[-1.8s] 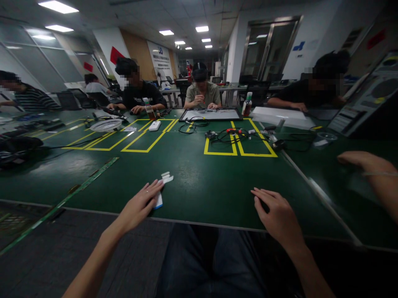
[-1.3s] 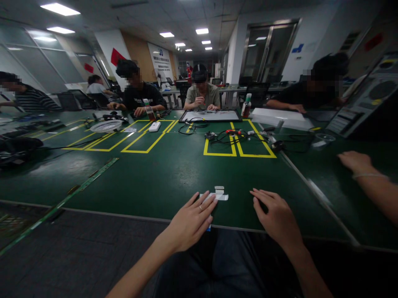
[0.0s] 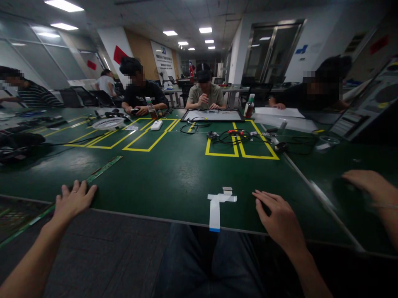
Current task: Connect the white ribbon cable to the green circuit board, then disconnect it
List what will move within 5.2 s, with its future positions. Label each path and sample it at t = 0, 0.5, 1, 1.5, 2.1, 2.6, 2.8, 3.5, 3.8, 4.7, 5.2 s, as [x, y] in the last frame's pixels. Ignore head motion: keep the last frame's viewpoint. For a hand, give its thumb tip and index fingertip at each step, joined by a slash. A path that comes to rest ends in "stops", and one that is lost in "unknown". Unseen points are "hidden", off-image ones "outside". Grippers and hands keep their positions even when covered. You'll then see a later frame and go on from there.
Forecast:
long green circuit board: [72, 195] [109, 183] [191, 175] [210, 178] [214, 180] stops
left hand: [99, 188]/[95, 187] [128, 182]/[126, 174] [199, 188]/[200, 173] [213, 193]/[216, 177] [218, 195]/[221, 178] [218, 197]/[222, 180] [219, 201]/[225, 185] [219, 199]/[225, 185] [219, 199]/[226, 185] [218, 199]/[226, 192] [219, 198]/[226, 191]
right hand: [257, 202]/[253, 193] [258, 202]/[252, 193] [258, 202]/[253, 193] [258, 202]/[253, 194] [254, 202]/[247, 193] [231, 202]/[224, 192] [231, 201]/[225, 192] [230, 199]/[224, 192] [230, 199]/[224, 191] stops

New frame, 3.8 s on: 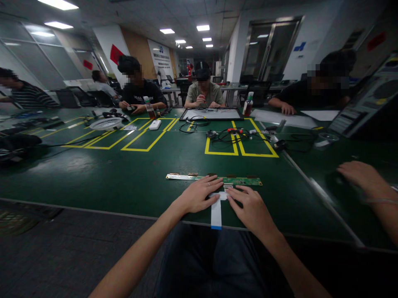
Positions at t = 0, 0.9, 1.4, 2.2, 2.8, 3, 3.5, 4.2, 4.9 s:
left hand: [220, 197]/[226, 183] [219, 197]/[227, 190] [220, 196]/[227, 189] [219, 201]/[230, 192] [218, 198]/[230, 191] [218, 199]/[230, 191] [219, 187]/[225, 180] [220, 191]/[228, 180] [217, 193]/[228, 189]

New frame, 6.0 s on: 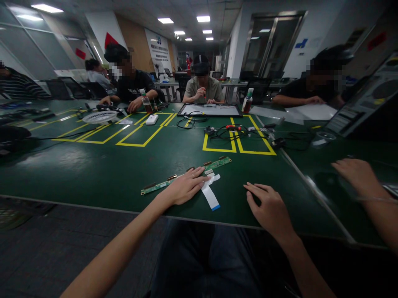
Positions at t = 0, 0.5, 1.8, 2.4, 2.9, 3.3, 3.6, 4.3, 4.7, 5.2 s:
white ribbon cable: [207, 188] [148, 170] [107, 168] [110, 169] [148, 173] [185, 178] [210, 192] [214, 197] stops
long green circuit board: [188, 175] [122, 176] [71, 186] stops
left hand: [202, 185]/[210, 177] [143, 169]/[148, 164] [104, 167]/[95, 166] [106, 169]/[102, 168] unknown

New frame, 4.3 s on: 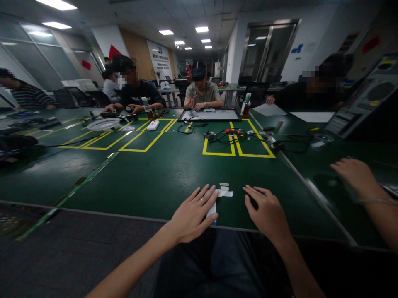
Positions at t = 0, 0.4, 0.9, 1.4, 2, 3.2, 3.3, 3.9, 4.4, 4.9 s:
long green circuit board: [76, 190] [76, 190] [75, 191] [105, 179] [196, 173] [212, 179] stops
left hand: [216, 217]/[221, 193] [166, 182]/[165, 167] [100, 179]/[86, 180] [126, 174]/[120, 169] [201, 187]/[204, 173] [219, 195]/[224, 183] [218, 196]/[224, 183] [218, 197]/[225, 185] [216, 197]/[225, 186] [217, 199]/[223, 194]
right hand: [248, 197]/[243, 188] [247, 197]/[243, 188] [247, 197]/[243, 188] [247, 197]/[243, 188] [247, 197]/[242, 188] [230, 201]/[223, 192] stops

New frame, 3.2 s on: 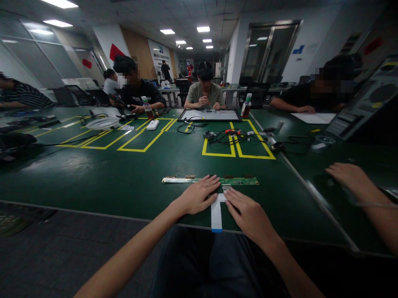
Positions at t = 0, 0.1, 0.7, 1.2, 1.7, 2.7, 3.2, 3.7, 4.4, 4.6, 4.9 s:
white ribbon cable: [217, 204] [217, 205] [217, 206] [217, 205] [217, 206] [217, 206] [218, 205] [199, 193] [102, 181] stops
long green circuit board: [211, 180] [211, 181] [211, 181] [210, 182] [211, 182] [210, 182] [209, 182] [183, 177] [66, 196] stops
left hand: [218, 196]/[223, 184] [218, 198]/[223, 184] [217, 199]/[225, 186] [215, 198]/[224, 187] [216, 200]/[222, 195] [216, 206]/[229, 197] [218, 205]/[230, 197] [198, 192]/[205, 183] [99, 180]/[100, 175] [100, 179]/[97, 170] [100, 176]/[92, 173]
right hand: [229, 203]/[222, 193] [229, 203]/[222, 193] [230, 203]/[222, 193] [230, 203]/[222, 193] [230, 201]/[222, 192] [231, 196]/[223, 191] [249, 197]/[243, 192] [255, 198]/[249, 189] stops

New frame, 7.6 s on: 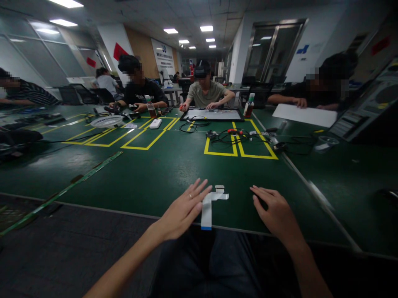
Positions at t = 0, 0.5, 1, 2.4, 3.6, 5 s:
long green circuit board: [71, 187] [72, 187] hidden [204, 179] stops
left hand: [200, 205]/[209, 187] [103, 177]/[92, 171] unknown
right hand: [256, 197]/[250, 188] [256, 197]/[250, 187] [256, 197]/[251, 188] [238, 201]/[230, 190] [225, 200]/[218, 190] [226, 199]/[219, 189]

